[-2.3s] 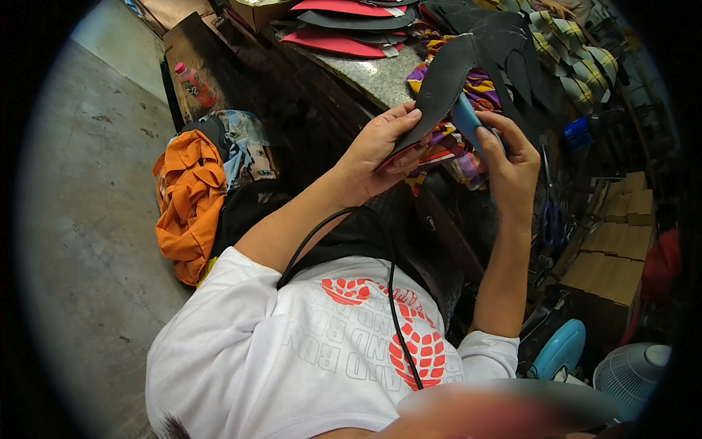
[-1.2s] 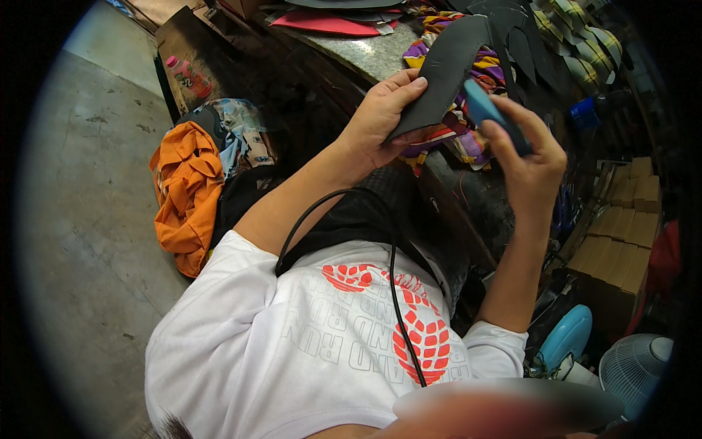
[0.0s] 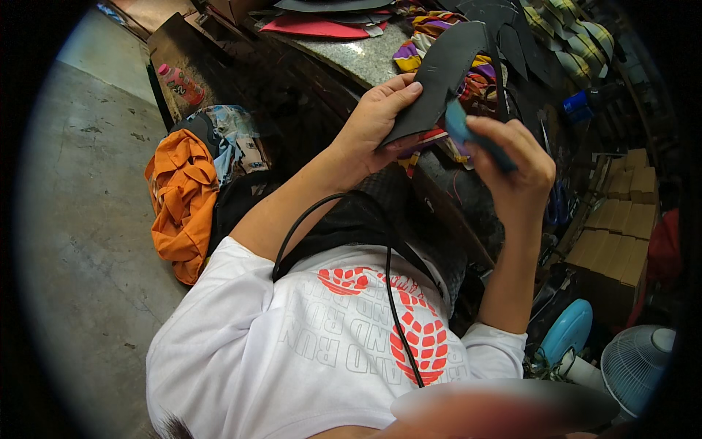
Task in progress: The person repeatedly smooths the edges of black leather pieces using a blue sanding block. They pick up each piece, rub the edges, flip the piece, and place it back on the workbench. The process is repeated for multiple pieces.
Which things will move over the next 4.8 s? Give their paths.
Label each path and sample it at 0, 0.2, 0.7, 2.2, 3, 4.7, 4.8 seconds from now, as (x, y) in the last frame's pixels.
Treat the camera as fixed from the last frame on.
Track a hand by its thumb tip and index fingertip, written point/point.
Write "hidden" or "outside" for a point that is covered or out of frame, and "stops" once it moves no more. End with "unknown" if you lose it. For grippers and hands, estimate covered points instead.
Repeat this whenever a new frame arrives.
blue sanding block: (472, 134) (496, 133) (490, 107) (471, 132) (557, 160) (569, 195) (568, 202)
black leather piece with red lining: (442, 71) (444, 68) (449, 67) (425, 62) (430, 57) hidden hidden
left hand: (418, 80)/(435, 81) (419, 78)/(434, 77) (418, 77)/(434, 76) (427, 76)/(429, 77) (420, 70)/(414, 45) unknown
right hand: (471, 143)/(475, 120) (489, 140)/(492, 117) (495, 118)/(499, 94) (466, 135)/(472, 116) (557, 152)/(573, 142) (589, 203)/(599, 195) (588, 210)/(599, 203)

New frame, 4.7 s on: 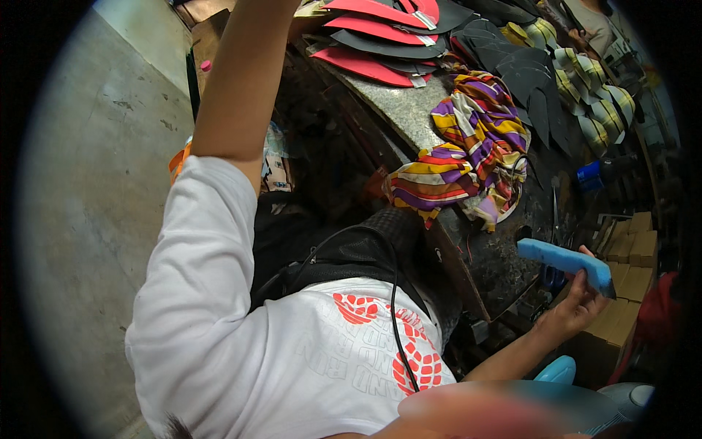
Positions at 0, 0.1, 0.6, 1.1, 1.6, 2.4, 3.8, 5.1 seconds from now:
blue sanding block: (567, 261) (565, 267) (572, 312) (562, 325) (553, 264) (554, 247) (554, 229) (552, 190)
black leather piece with red lining: hidden hidden (351, 10) (375, 27) stops
black leather piece with red lining: hidden hidden hidden hidden hidden (460, 162) (454, 187) (456, 194)
right hand: (584, 270)/(595, 263) (583, 276)/(594, 270) (586, 326)/(596, 320) (572, 319)/(587, 310) (554, 270)/(561, 256) (551, 249)/(558, 238) (557, 230)/(562, 222) (549, 187)/(556, 178)

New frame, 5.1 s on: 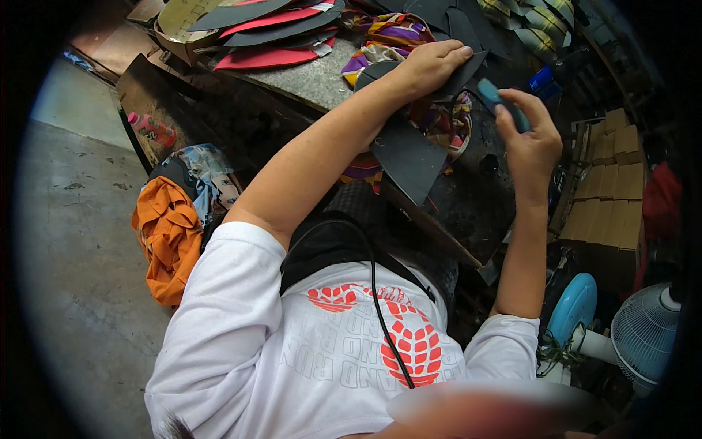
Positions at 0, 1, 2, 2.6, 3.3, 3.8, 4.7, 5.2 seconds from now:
blue sanding block: (502, 104) (483, 103) (506, 74) (460, 127) (534, 118) (545, 156) (535, 158) (484, 124)
black leather piece with red lining: (404, 143) (402, 141) (405, 140) (404, 140) (398, 148) (379, 132) (360, 131) (391, 168)
left hand: (469, 51)/(466, 55) (466, 45)/(466, 51) (466, 46)/(468, 53) (465, 44)/(466, 50) (506, 63)/(499, 56) (400, 48)/(396, 38) (369, 58)/(369, 45) (384, 95)/(399, 93)
right hand: (499, 102)/(503, 90) (483, 106)/(485, 90) (500, 75)/(504, 64) (466, 131)/(471, 114) (558, 112)/(569, 113) (548, 156)/(550, 140) (535, 161)/(536, 145) (485, 115)/(486, 102)

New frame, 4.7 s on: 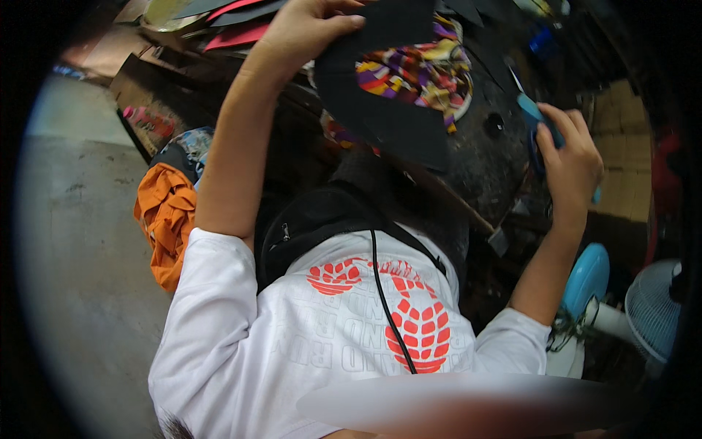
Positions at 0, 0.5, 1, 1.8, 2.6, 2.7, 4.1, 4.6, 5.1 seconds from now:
blue sanding block: (542, 121) (485, 84) (465, 76) (444, 95) (430, 112) (428, 112) (423, 111) (499, 87) (478, 40)
black leather piece with red lining: (356, 99) (390, 133) (385, 148) (393, 143) (403, 140) (401, 139) (396, 135) (392, 132) (385, 104)
left hand: (360, 25)/(359, 14) (377, 58)/(393, 56) (388, 76)/(404, 78) (399, 67)/(416, 74) (406, 60)/(420, 66) (407, 59)/(421, 66) (407, 60)/(423, 68) (402, 56)/(412, 62) (401, 39)/(397, 27)
right hand: (541, 124)/(541, 107) (485, 75)/(485, 62) (467, 72)/(471, 55) (447, 102)/(450, 81) (449, 124)/(446, 98) (447, 126)/(442, 100) (435, 120)/(434, 98) (505, 69)/(510, 59) (517, 34)/(526, 27)

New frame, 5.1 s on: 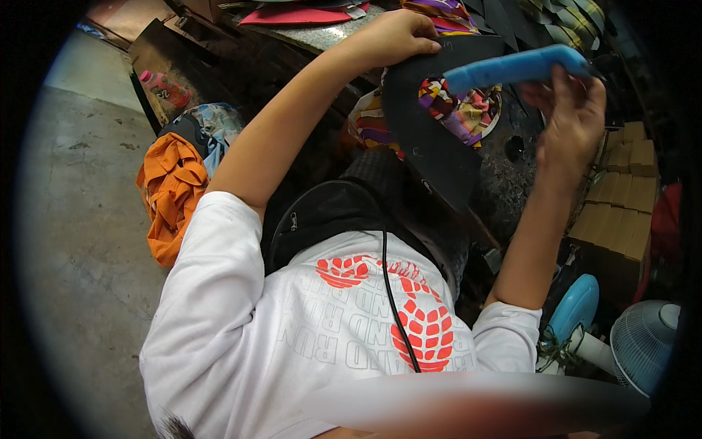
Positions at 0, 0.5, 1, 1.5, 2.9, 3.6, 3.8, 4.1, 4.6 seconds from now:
blue sanding block: (518, 67) (473, 82) (490, 60) (484, 86) (451, 69) (457, 89) (449, 88) (455, 84) (455, 98)
black leather piece with red lining: (411, 110) (412, 110) (418, 89) (386, 23) (422, 65) (404, 68) (413, 68) (418, 67) (416, 57)
left hand: (439, 49)/(435, 36) (394, 51)/(370, 40) (411, 53)/(405, 45) (374, 12)/(386, 13) (408, 16)/(409, 12) (392, 39)/(402, 32) (402, 36)/(410, 29) (407, 28)/(415, 24) (400, 15)/(409, 12)
right hand: (556, 69)/(563, 63) (499, 98)/(497, 81) (502, 66)/(514, 52) (489, 82)/(487, 61) (458, 80)/(451, 62) (461, 81)/(457, 64) (449, 90)/(445, 71) (458, 87)/(454, 70) (455, 104)/(452, 81)

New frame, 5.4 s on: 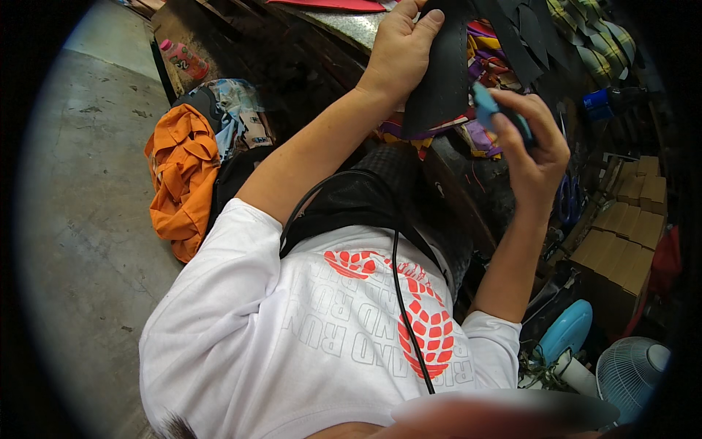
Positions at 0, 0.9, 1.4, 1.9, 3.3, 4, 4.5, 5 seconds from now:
blue sanding block: (497, 113) (472, 35) (555, 92) (576, 144) (507, 159) (491, 162) (502, 132) (483, 148)
black leather piece with red lining: (445, 60) (439, 93) (451, 35) (472, 48) (444, 80) (444, 77) (445, 62) (449, 60)
left hand: (438, 11)/(446, 11) (431, 43)/(439, 35) (437, 65)/(446, 38) (456, 80)/(463, 57) (430, 107)/(427, 85) (430, 94)/(434, 66) (439, 92)/(446, 81) (443, 90)/(449, 78)
right hand: (496, 125)/(494, 98) (508, 25)/(510, 16) (581, 80)/(588, 70) (611, 151)/(616, 139) (542, 161)/(543, 130) (525, 157)/(524, 130) (495, 140)/(506, 125) (475, 154)/(486, 133)

